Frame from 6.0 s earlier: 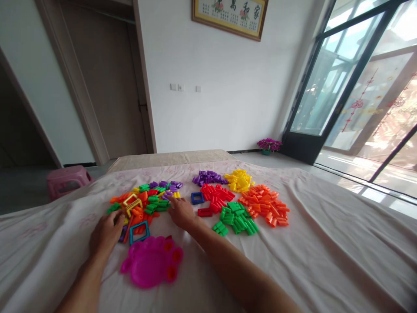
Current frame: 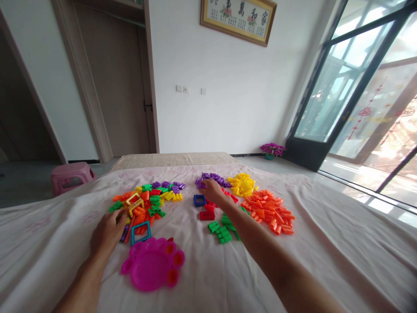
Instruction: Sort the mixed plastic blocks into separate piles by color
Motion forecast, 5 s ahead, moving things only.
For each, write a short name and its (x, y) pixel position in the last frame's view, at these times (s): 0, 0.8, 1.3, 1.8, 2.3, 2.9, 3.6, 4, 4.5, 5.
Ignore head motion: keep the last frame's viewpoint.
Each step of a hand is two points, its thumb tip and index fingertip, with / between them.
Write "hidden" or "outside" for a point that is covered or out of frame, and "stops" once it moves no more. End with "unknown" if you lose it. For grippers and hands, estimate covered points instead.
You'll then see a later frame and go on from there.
green block: hidden (155, 209) (169, 206) (225, 209) hidden hidden hidden hidden hidden hidden
green block: hidden hidden (162, 213) (162, 213) (162, 213) (179, 215) hidden hidden hidden hidden
green block: hidden hidden hidden (155, 201) (155, 201) (155, 201) (155, 201) (155, 200) (154, 214) (153, 212)
right hand: (201, 190)/(201, 186) (160, 211)/(158, 205) (172, 210)/(169, 203) (227, 209)/(224, 207) (174, 217)/(170, 211) (186, 215)/(181, 215) (197, 205)/(193, 205) (158, 205)/(155, 196) (164, 205)/(159, 204) (154, 217)/(152, 209)

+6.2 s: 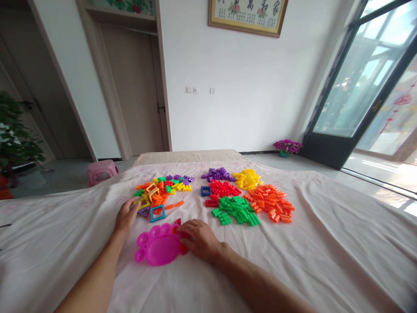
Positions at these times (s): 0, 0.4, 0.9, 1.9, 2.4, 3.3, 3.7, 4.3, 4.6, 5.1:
pink paw-shaped palette: (162, 245) (163, 256) stops
red semicircle piece: (177, 223) (178, 223) (186, 214) (199, 203) stops
orange block: (179, 204) (179, 204) (179, 204) (179, 203) (243, 182) hidden hidden hidden hidden hidden
orange block: (169, 207) (169, 207) (169, 207) (169, 207) (169, 207) (168, 207) (185, 195) hidden hidden hidden
right hand: (181, 240)/(175, 232) (183, 229)/(179, 226) (187, 216)/(186, 215) (182, 206)/(179, 206) (245, 184)/(241, 182) (173, 209)/(169, 206) (189, 197)/(185, 195) (259, 181)/(259, 176) (204, 188)/(196, 186) (191, 205)/(181, 205)

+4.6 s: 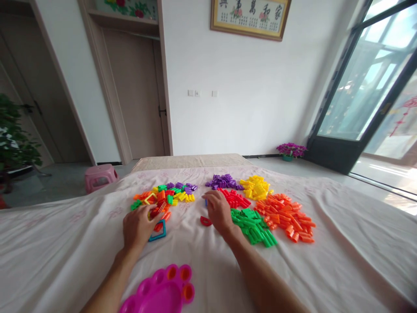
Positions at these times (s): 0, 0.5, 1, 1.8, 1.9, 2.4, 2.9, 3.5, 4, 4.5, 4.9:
red square magnetic tile: (158, 211) (160, 200) (186, 210) (194, 210) stops
yellow and red square magnetic tile: (150, 199) (150, 199) (150, 199) (151, 198) (151, 199) (174, 198) (191, 207) (193, 208) (194, 206) stops
left hand: (160, 212)/(156, 207) (160, 205)/(158, 205) (183, 218)/(185, 212) (154, 204)/(152, 202) (154, 205)/(152, 203) (166, 207)/(175, 204) (179, 218)/(184, 218) (182, 223)/(189, 217) (183, 225)/(190, 219) (129, 206)/(133, 199) (126, 215)/(127, 211)
right hand: (211, 201)/(201, 198) (195, 222)/(183, 221) (191, 208)/(191, 200) (199, 213)/(192, 212) (198, 215)/(191, 215) (193, 207)/(190, 204) (192, 203)/(194, 203) (197, 204)/(196, 201) (200, 209)/(196, 204) (187, 208)/(186, 205) (182, 209)/(181, 209)

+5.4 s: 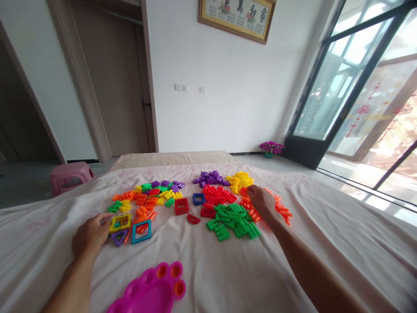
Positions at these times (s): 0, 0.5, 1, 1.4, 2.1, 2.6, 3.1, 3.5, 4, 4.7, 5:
orange block: (150, 216) (150, 216) (151, 220) (178, 209) (246, 191) (246, 198) hidden hidden hidden hidden hidden
orange block: hidden hidden hidden (142, 212) (142, 212) (142, 212) (142, 212) (143, 212) (199, 194) hidden hidden
right hand: (249, 191)/(248, 190) (191, 208)/(182, 208) (155, 222)/(153, 220) (179, 213)/(177, 208) (253, 195)/(247, 186) (253, 197)/(244, 193) (163, 218)/(152, 213) (147, 220)/(145, 217) (202, 195)/(198, 194) (232, 188)/(227, 185) (161, 213)/(152, 210)

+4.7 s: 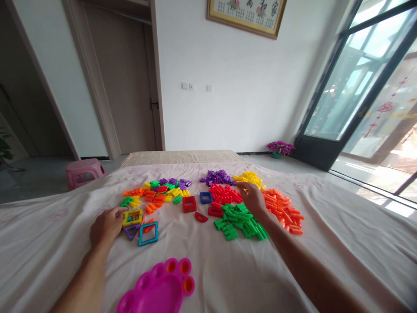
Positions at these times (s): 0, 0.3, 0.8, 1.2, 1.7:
orange block: (150, 208) (150, 208) (153, 212) (180, 203) (262, 188)
right hand: (241, 188)/(236, 185) (170, 210)/(161, 207) (155, 217)/(153, 215) (184, 202)/(179, 199) (264, 189)/(262, 185)

